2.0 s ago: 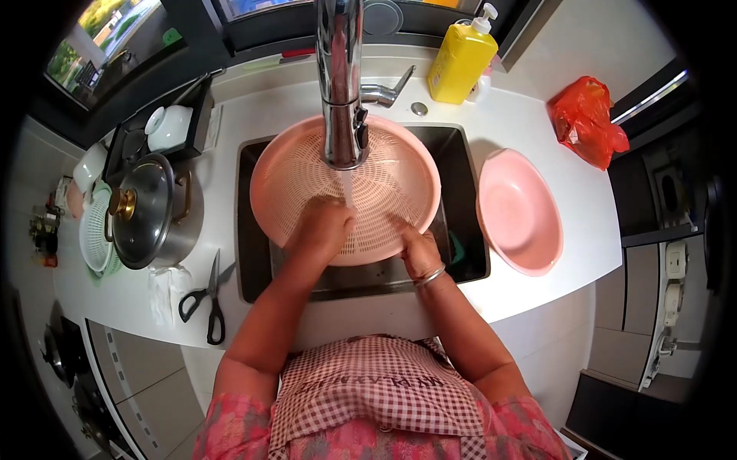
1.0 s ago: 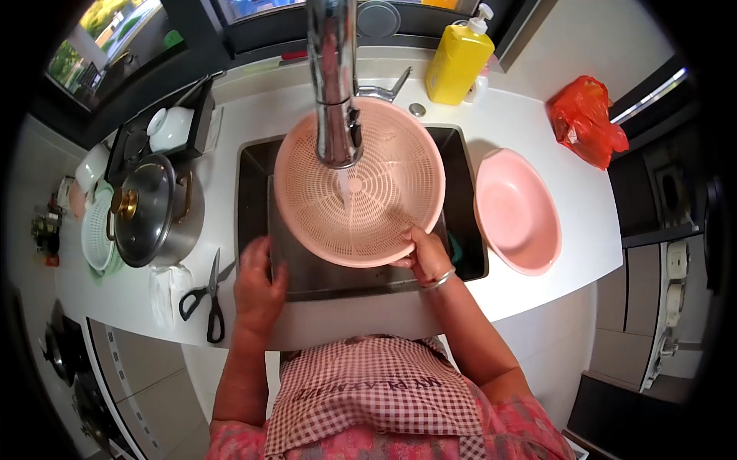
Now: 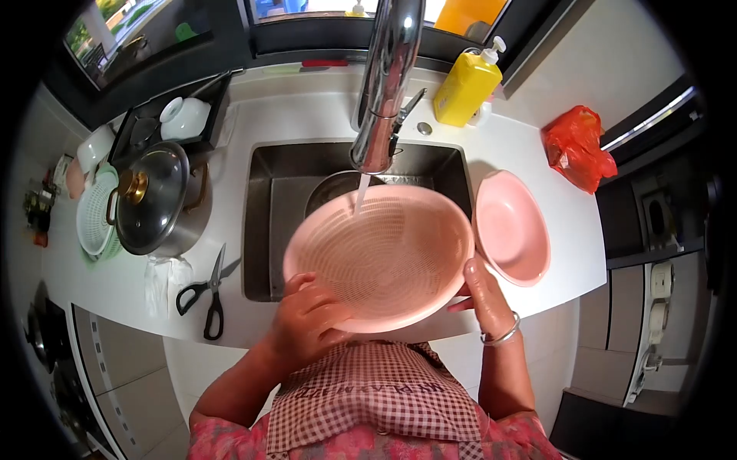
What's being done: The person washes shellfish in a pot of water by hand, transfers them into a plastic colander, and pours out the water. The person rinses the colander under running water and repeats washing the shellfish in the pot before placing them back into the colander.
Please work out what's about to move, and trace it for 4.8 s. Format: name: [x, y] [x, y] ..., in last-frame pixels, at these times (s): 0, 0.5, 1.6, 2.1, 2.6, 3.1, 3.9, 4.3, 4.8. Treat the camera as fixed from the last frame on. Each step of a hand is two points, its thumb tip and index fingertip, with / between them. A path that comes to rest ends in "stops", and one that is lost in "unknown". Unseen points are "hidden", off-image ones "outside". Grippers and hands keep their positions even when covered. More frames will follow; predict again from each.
pink plastic colander: [379, 259] [338, 212] [539, 210] [528, 221] stops
chrome faucet lever: [412, 103] [412, 103] [412, 103] [412, 103] [412, 103] [414, 101] [416, 96] [405, 90] [406, 92]
left hand: [351, 329]/[343, 319] [343, 307]/[346, 305] [350, 314]/[356, 313] [332, 306]/[337, 299] [303, 304]/[304, 295] [299, 303]/[297, 291] [418, 132]/[428, 116] [411, 136]/[420, 121] [358, 238]/[358, 210]
right hand: [469, 258]/[456, 251] [422, 237]/[412, 216] [566, 293]/[564, 272] [563, 302]/[554, 292] [379, 341]/[402, 295] [384, 280]/[390, 276] [448, 286]/[451, 284] stops

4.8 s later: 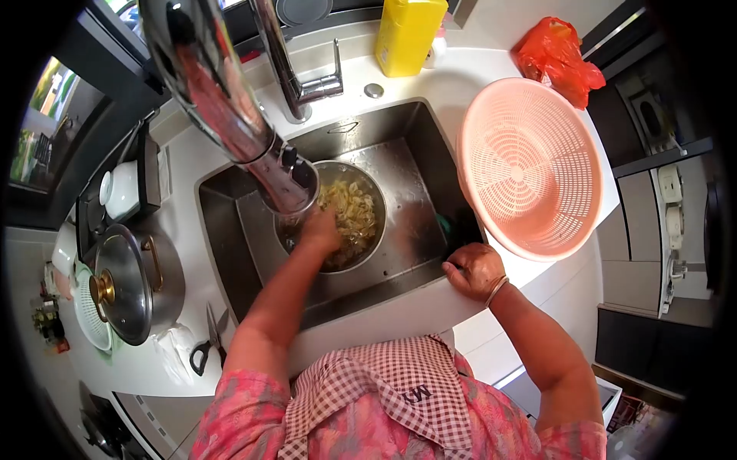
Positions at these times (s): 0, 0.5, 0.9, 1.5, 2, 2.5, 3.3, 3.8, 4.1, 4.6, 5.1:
left hand: [341, 236]/[331, 204] [342, 218]/[329, 200] [356, 222]/[355, 204] [337, 224]/[327, 192] [342, 220]/[333, 220] [341, 249]/[333, 224] [367, 222]/[362, 189] [349, 206]/[338, 206] [347, 218]/[334, 190] [340, 220]/[331, 212] [339, 257]/[331, 221]

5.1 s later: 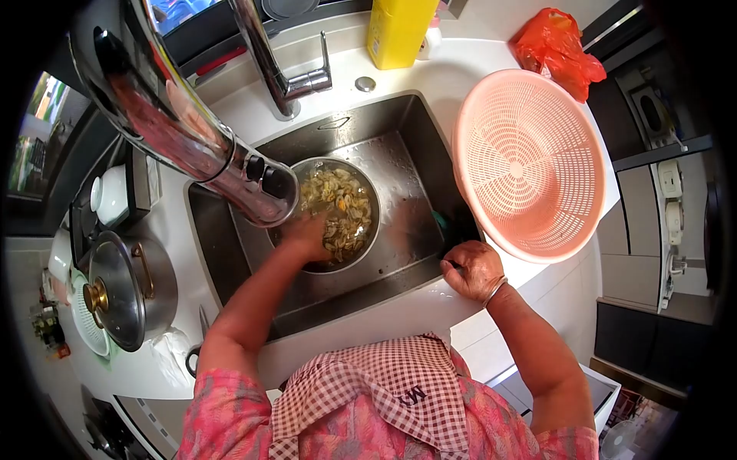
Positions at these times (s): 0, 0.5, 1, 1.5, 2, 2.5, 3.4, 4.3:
bunch of shellfish meat: [335, 212] [335, 213] [333, 214] [341, 217] [342, 217] [334, 219] [332, 210] [317, 227]
left hand: [332, 257]/[323, 220] [342, 226]/[324, 219] [353, 217]/[350, 201] [339, 213]/[332, 193] [330, 218]/[327, 209] [337, 253]/[321, 208] [337, 246]/[334, 226] [297, 212]/[292, 198]

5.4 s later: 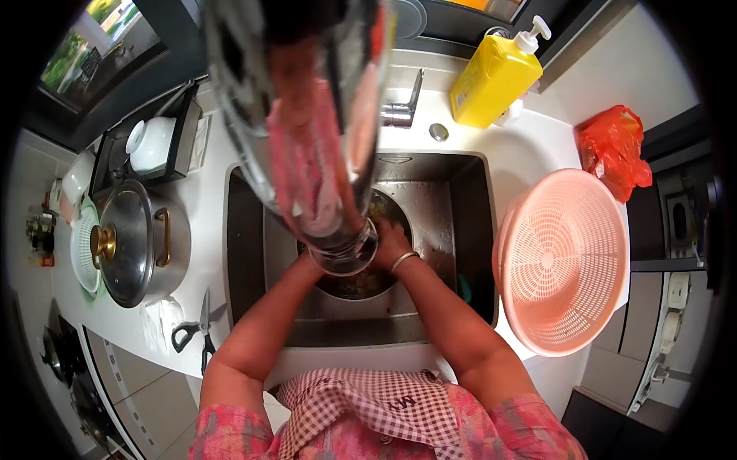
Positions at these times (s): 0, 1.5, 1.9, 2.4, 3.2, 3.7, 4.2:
bunch of shellfish meat: [363, 276] [358, 282] [360, 259] [364, 228] [344, 232] [330, 220] [328, 218]
left hand: [357, 238]/[351, 231] [352, 265]/[343, 244] [351, 254]/[348, 225] [369, 238]/[374, 224] [356, 249]/[338, 219] [361, 237]/[355, 216] [361, 273]/[351, 244]
right hand: [362, 257]/[378, 219] [358, 262]/[357, 250] [366, 261]/[370, 230] [356, 243]/[360, 220] [357, 267]/[361, 240] [355, 247]/[363, 233] [365, 265]/[366, 241]

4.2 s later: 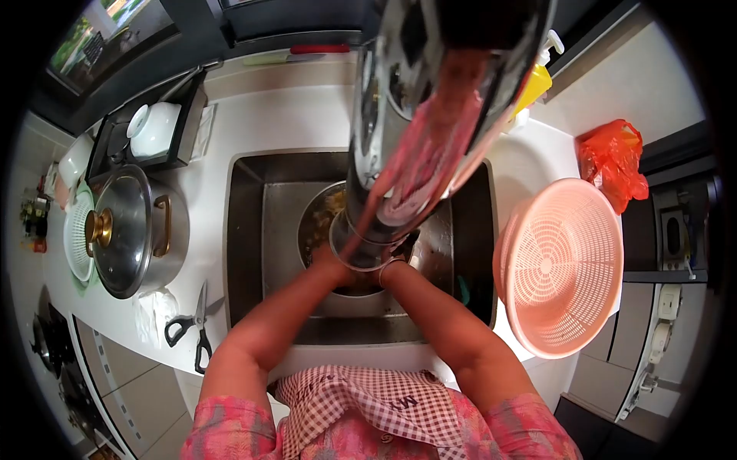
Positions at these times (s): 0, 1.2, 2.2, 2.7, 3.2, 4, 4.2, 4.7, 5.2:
bunch of shellfish meat: [329, 215] hidden [388, 221] hidden hidden hidden hidden [377, 242] [371, 250]
left hand: [361, 271]/[351, 242] [363, 201]/[361, 196] [366, 262]/[364, 222] [369, 251]/[360, 235] [362, 225]/[357, 220] [368, 220]/[368, 216] [361, 221]/[361, 219] [376, 237]/[374, 228] [359, 232]/[366, 210]
right hand: [364, 263]/[365, 239] [362, 215]/[367, 207] [359, 249]/[362, 240] [372, 248]/[376, 227] [366, 236]/[370, 225] [365, 217]/[353, 220] [375, 218]/[359, 220] [390, 227]/[361, 223] [391, 222]/[369, 215]

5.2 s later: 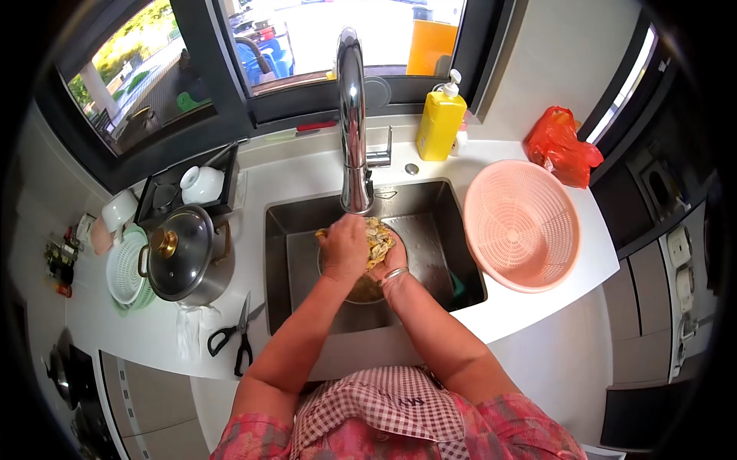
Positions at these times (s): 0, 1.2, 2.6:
bunch of shellfish meat: [371, 242] [371, 240] [416, 220]
left hand: [359, 221]/[362, 212] [377, 240]/[374, 239] [348, 265]/[354, 268]
right hand: [382, 225]/[365, 221] [376, 227]/[363, 231] [434, 194]/[404, 191]

